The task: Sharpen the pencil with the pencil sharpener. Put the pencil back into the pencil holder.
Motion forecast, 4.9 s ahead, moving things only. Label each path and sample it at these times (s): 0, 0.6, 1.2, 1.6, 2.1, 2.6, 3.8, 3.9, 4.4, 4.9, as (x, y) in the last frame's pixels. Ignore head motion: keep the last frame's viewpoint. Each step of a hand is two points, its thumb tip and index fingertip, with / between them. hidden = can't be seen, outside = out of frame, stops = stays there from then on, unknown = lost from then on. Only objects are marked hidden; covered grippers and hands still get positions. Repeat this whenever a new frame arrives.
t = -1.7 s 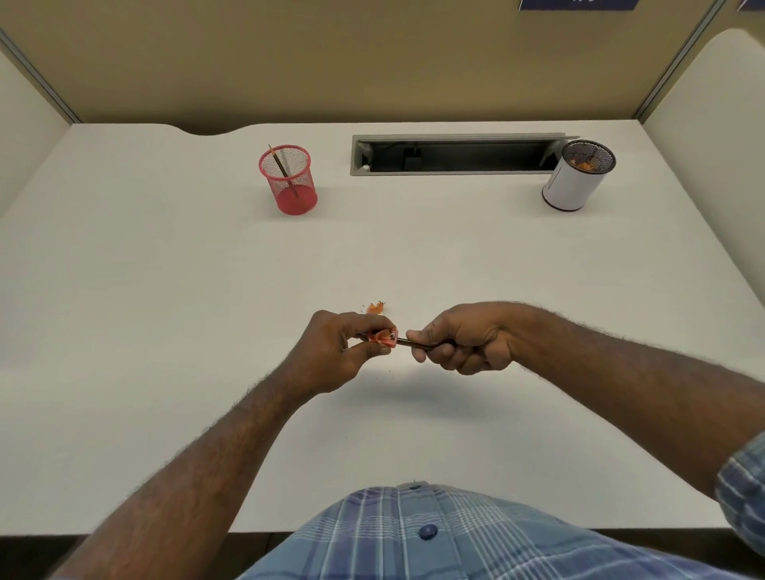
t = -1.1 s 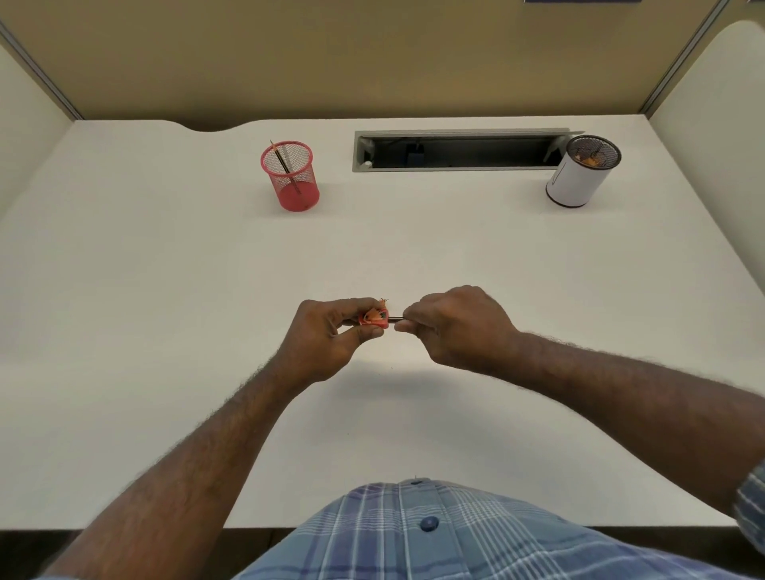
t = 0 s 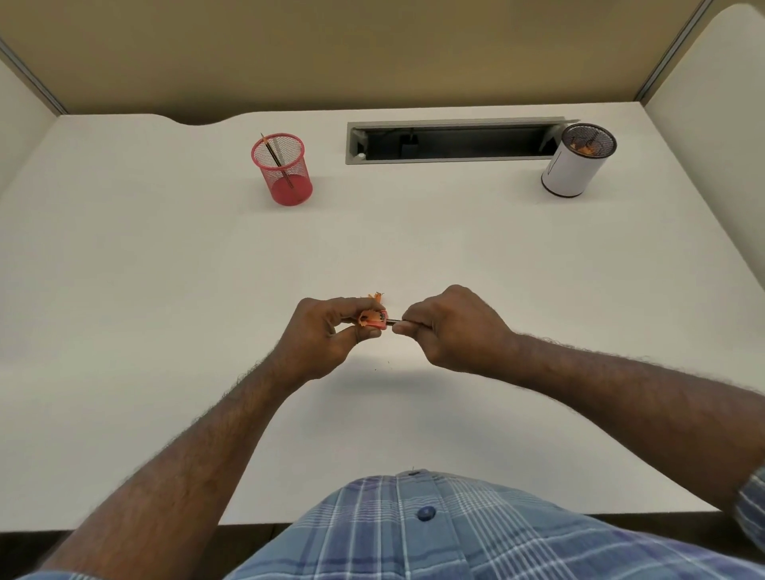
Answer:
black pencil: (397, 322) (419, 338) (394, 330) (430, 344) (435, 343) (444, 339) (427, 322) (424, 322) (421, 324) (420, 308)
red pencil sharpener: (375, 322) (380, 327) (376, 326) (380, 332) (384, 326) (357, 317) (366, 299) (365, 299) (357, 298) (341, 282)
left hand: (374, 329)/(379, 308) (377, 334)/(387, 312) (373, 333)/(383, 311) (380, 339)/(388, 315) (379, 328)/(389, 311) (357, 326)/(356, 310) (364, 306)/(366, 294) (366, 307)/(366, 295) (362, 306)/(357, 291) (348, 287)/(331, 267)
right hand: (398, 321)/(427, 335) (404, 331)/(420, 347) (394, 334)/(417, 340) (403, 337)/(416, 349) (410, 330)/(420, 351) (425, 321)/(426, 343) (415, 307)/(401, 317) (413, 309)/(400, 317) (408, 317)/(396, 317) (404, 302)/(398, 300)

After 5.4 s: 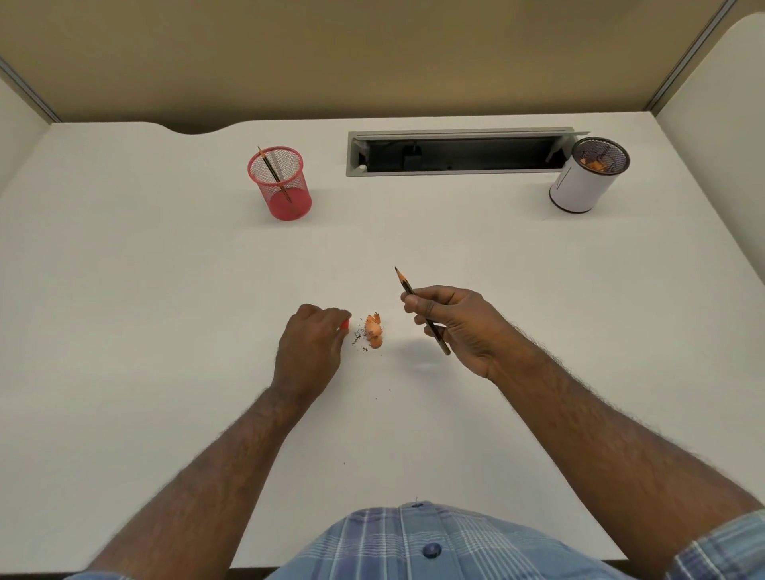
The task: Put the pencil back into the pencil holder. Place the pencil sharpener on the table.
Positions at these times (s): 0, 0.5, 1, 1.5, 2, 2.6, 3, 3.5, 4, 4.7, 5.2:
black pencil: (423, 312) (415, 309) (358, 216) (287, 139) (276, 164) (274, 171) stops
red pencil sharpener: (344, 324) (337, 312) (339, 294) (346, 280) (347, 279) (338, 279) (347, 302) (344, 305) (325, 281) (319, 234) (321, 232)
left hand: (339, 333)/(344, 322) (341, 317)/(335, 307) (343, 300)/(333, 288) (340, 284)/(340, 270) (339, 282)/(340, 267) (337, 290)/(329, 271) (350, 313)/(343, 293) (346, 319)/(341, 299) (321, 290)/(318, 272) (313, 240)/(312, 225) (314, 261)/(296, 237)
right hand: (408, 302)/(403, 301) (398, 298)/(395, 298) (353, 202)/(350, 195) (278, 126)/(278, 125) (274, 164)/(287, 159) (353, 254)/(352, 255) (352, 296)/(354, 299) (351, 303)/(355, 312) (395, 319)/(377, 318) (368, 343)/(365, 310) (392, 363)/(376, 366)

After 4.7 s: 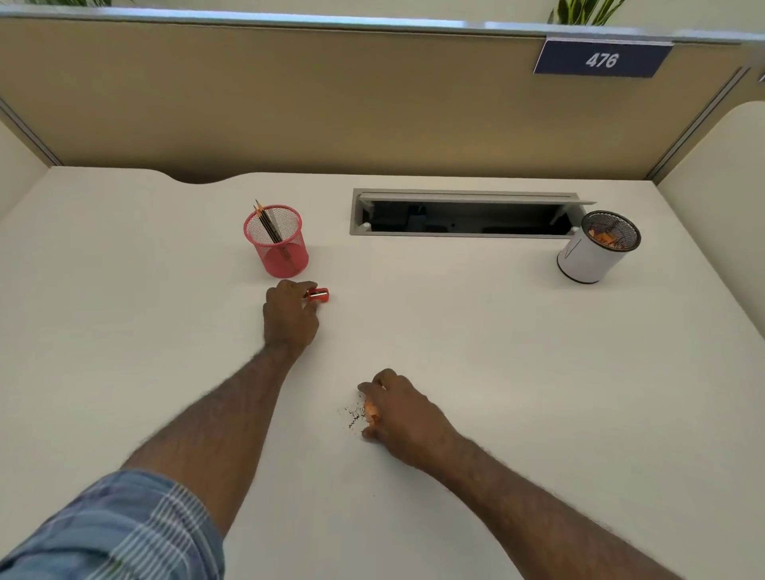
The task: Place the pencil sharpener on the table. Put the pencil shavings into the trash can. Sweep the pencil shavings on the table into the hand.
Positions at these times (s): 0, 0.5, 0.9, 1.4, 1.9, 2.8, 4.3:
clump of curled orange pencil shavings: (372, 411) hidden hidden hidden (593, 232) hidden hidden
small pencil shaving crumbs: (354, 415) (354, 415) (354, 415) (354, 415) (354, 415) (354, 415) (358, 444)
left hand: (311, 303)/(311, 286) (311, 327)/(294, 300) (323, 345)/(321, 333) (355, 331)/(352, 327) (352, 334)/(350, 321) (336, 349)/(336, 320) (299, 371)/(291, 339)
right hand: (366, 427)/(364, 386) (392, 451)/(375, 456) (401, 392)/(392, 393) (534, 288)/(527, 282) (611, 228)/(603, 225) (416, 365)/(421, 337) (349, 560)/(328, 492)

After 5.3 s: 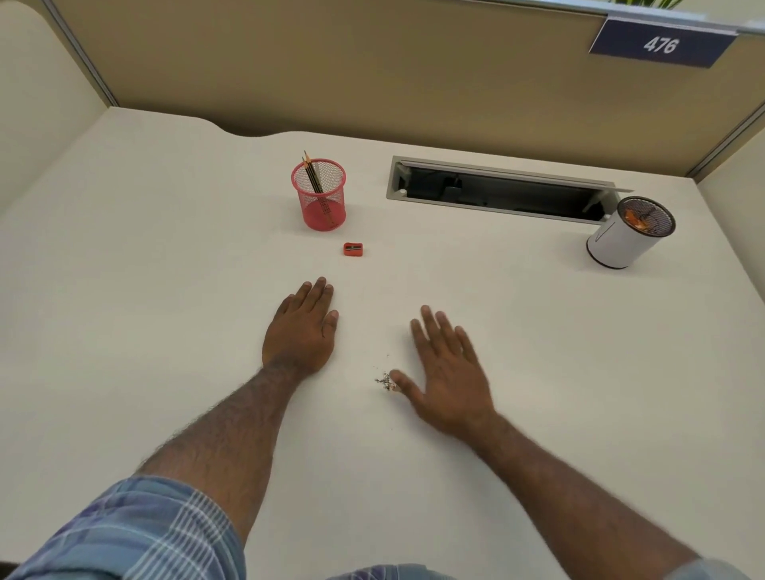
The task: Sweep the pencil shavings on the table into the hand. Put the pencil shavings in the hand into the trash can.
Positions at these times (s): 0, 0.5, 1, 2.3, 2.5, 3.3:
small pencil shaving crumbs: (387, 383) (389, 395) (379, 386) hidden hidden (632, 217)
right hand: (395, 369)/(414, 321) (391, 415)/(379, 365) (361, 420)/(390, 369) (403, 375)/(396, 380) (427, 326)/(432, 339) (650, 203)/(644, 210)

